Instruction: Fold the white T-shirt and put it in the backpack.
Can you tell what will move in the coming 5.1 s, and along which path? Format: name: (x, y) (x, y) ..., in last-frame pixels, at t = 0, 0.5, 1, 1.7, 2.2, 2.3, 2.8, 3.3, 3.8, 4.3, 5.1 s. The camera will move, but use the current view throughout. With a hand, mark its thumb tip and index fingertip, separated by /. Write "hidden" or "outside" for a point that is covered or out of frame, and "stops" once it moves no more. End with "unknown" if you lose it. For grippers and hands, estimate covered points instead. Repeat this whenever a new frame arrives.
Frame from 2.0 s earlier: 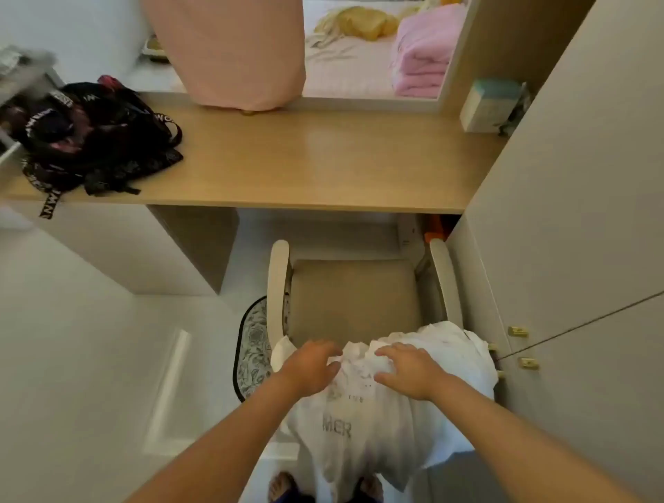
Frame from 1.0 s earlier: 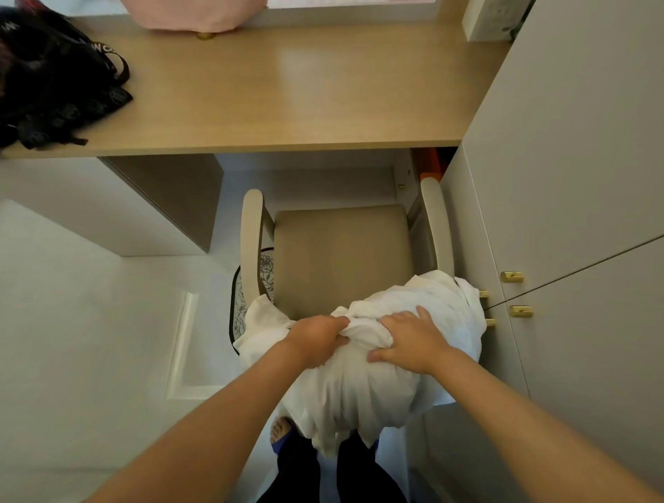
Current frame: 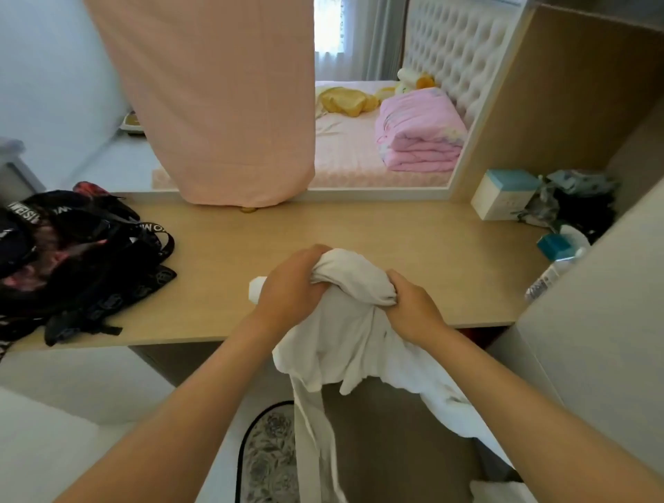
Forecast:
white long-sleeve printed shirt: (348, 327) (302, 271) (274, 261) (307, 243) (333, 227) (342, 225) stops
white T-shirt with black logo: hidden hidden hidden hidden hidden hidden (506, 483) (506, 483) outside outside outside
left hand: (326, 276)/(332, 252) (283, 286)/(284, 245) (257, 282)/(250, 251) (281, 274)/(268, 250) (313, 269)/(315, 255) (320, 271)/(322, 259) (382, 357)/(378, 347) outside outside outside outside
right hand: (379, 297)/(373, 287) (313, 289)/(324, 255) (302, 271)/(309, 242) (327, 256)/(349, 240) (341, 258)/(349, 251) (341, 269)/(345, 257) (387, 372)/(379, 359) outside outside outside outside

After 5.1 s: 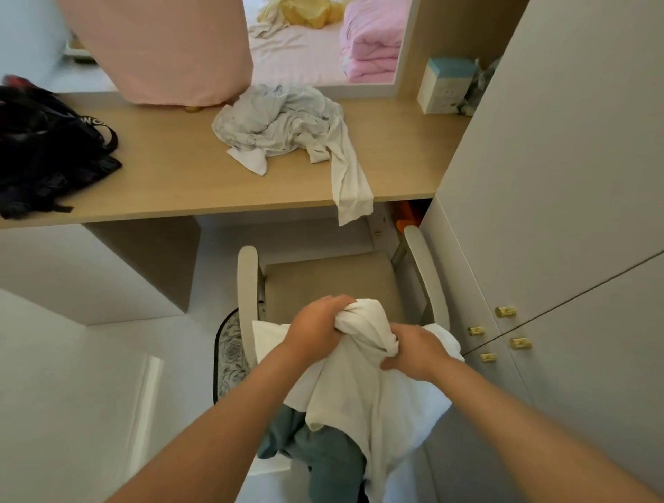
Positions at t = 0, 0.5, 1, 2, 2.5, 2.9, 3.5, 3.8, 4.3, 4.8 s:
white T-shirt with black logo: (363, 379) (313, 199) (217, 140) (246, 127) (300, 109) (292, 85) (239, 68) (238, 97) (207, 89) (135, 80)
blue garment with dark navy part: (322, 451) (288, 237) (193, 179) (216, 170) (275, 146) (240, 128) stops
left hand: (343, 322)/(354, 304) (269, 147)/(274, 119) (187, 132)/(176, 99) (208, 141)/(210, 121) (275, 126)/(281, 110) (278, 93)/(280, 76) (224, 45)/(231, 22) (180, 64)/(192, 68) (173, 32)/(193, 36) (130, 42)/(141, 26)
right hand: (377, 367)/(379, 334) (324, 150)/(325, 147) (238, 132)/(239, 105) (253, 149)/(250, 131) (302, 127)/(304, 115) (282, 87)/(282, 85) (234, 40)/(232, 41) (250, 92)/(257, 90) (228, 78)/(234, 71) (138, 43)/(148, 38)

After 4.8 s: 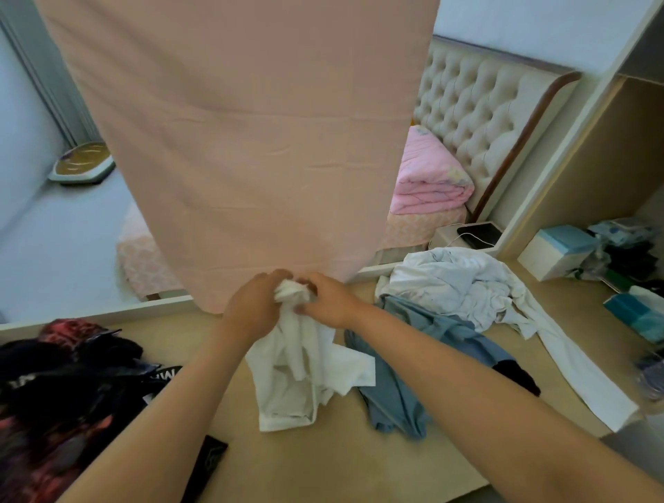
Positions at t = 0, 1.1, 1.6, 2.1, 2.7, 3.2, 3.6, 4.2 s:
white T-shirt with black logo: (296, 363) (271, 349) (271, 349) (255, 371) (277, 433) (297, 414) (298, 413) (291, 390)
blue garment with dark navy part: (431, 353) (464, 292) (441, 310) stops
left hand: (277, 299)/(289, 274) (436, 307)/(422, 272) (329, 325)/(328, 305) (216, 398)/(201, 364) (235, 398)/(234, 395) (282, 363)/(264, 341) (251, 380)/(252, 373) (260, 425)/(270, 385)
right hand: (295, 305)/(296, 286) (457, 296)/(450, 260) (342, 322)/(333, 303) (252, 394)/(233, 371) (291, 383)/(285, 356) (322, 349)/(331, 331) (324, 369)/(319, 364) (309, 419)/(295, 377)

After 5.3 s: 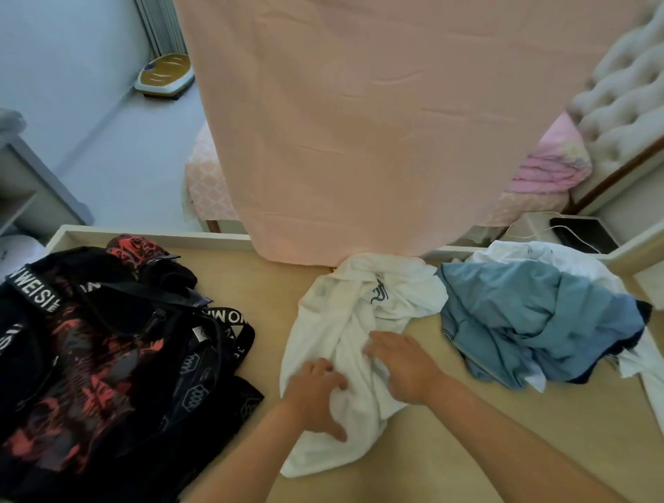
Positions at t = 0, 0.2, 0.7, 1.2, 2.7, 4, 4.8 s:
white T-shirt with black logo: (348, 353) (346, 352) (354, 357) (365, 400) (388, 426) (350, 476) (334, 380)
left hand: (342, 434)/(341, 386) (303, 401)/(317, 397) (300, 332)/(316, 311) (335, 366)/(332, 378) (280, 260)/(285, 224) (273, 291)/(265, 294) (365, 324)/(368, 304)
right hand: (389, 370)/(366, 347) (398, 381)/(374, 342) (421, 378)/(401, 344) (382, 346)/(371, 345) (458, 230)/(472, 232) (507, 313)/(519, 333) (414, 333)/(420, 333)

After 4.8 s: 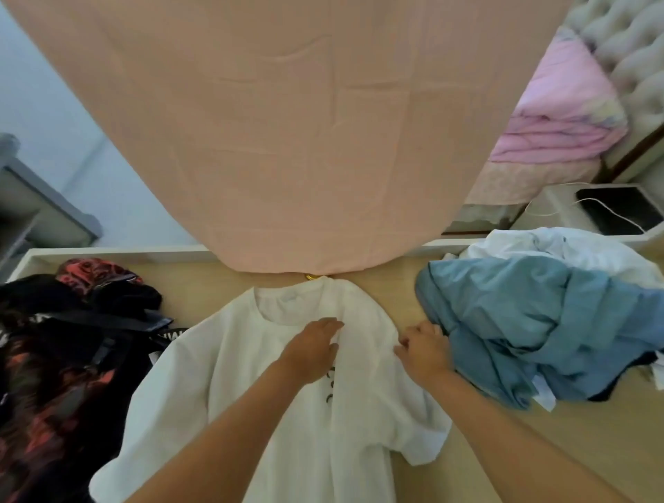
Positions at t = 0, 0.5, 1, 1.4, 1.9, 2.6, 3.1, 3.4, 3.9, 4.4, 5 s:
white T-shirt with black logo: (301, 404) (320, 399) (321, 393) (308, 409) (316, 418) (316, 406) (336, 393) (333, 392) (324, 393) (345, 393) (340, 397)
left hand: (334, 340)/(340, 316) (368, 384)/(369, 344) (279, 362)/(267, 330) (237, 390)/(246, 354) (159, 384)/(148, 401) (233, 358)/(244, 343) (236, 421)/(249, 400) (236, 422)/(249, 413) (366, 362)/(380, 347) (444, 333)/(437, 333) (325, 337)/(331, 320)
right hand: (396, 345)/(404, 344) (415, 351)/(398, 321) (360, 346)/(362, 312) (340, 387)/(326, 351) (253, 434)/(241, 405) (268, 352)/(263, 338) (263, 377)/(258, 338) (306, 339)/(296, 322) (431, 347)/(436, 312) (435, 349)/(450, 355) (415, 361)/(408, 354)

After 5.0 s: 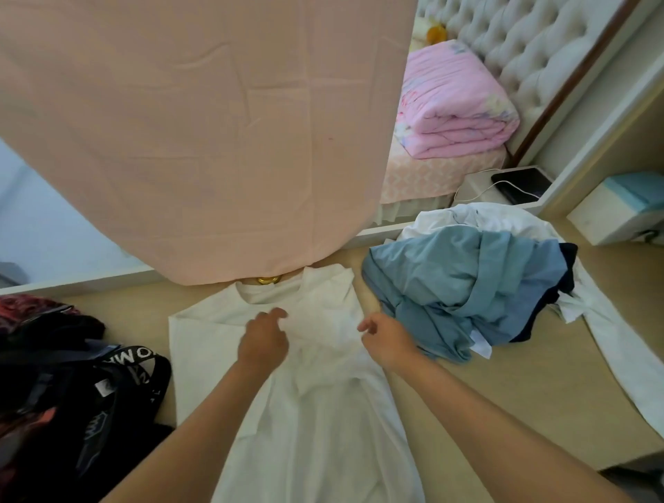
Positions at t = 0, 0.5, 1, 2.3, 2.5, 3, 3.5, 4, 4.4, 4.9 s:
white T-shirt with black logo: (301, 384) (291, 390) (290, 370) (298, 384) (299, 375) (289, 394) (282, 425) (272, 468) (269, 393) (284, 358)
left hand: (279, 330)/(284, 313) (257, 339)/(271, 336) (328, 281)/(328, 271) (267, 327)/(269, 308) (261, 352)/(232, 317) (224, 379)/(217, 350) outside outside (103, 416)/(105, 377) (245, 448)/(248, 411)
right hand: (364, 335)/(358, 330) (367, 372)/(339, 361) (343, 317)/(353, 313) (326, 372)/(322, 345) (313, 328)/(309, 302) (303, 348)/(298, 316) outside (414, 484)/(386, 482) (374, 324)/(371, 295) (344, 410)/(325, 372)

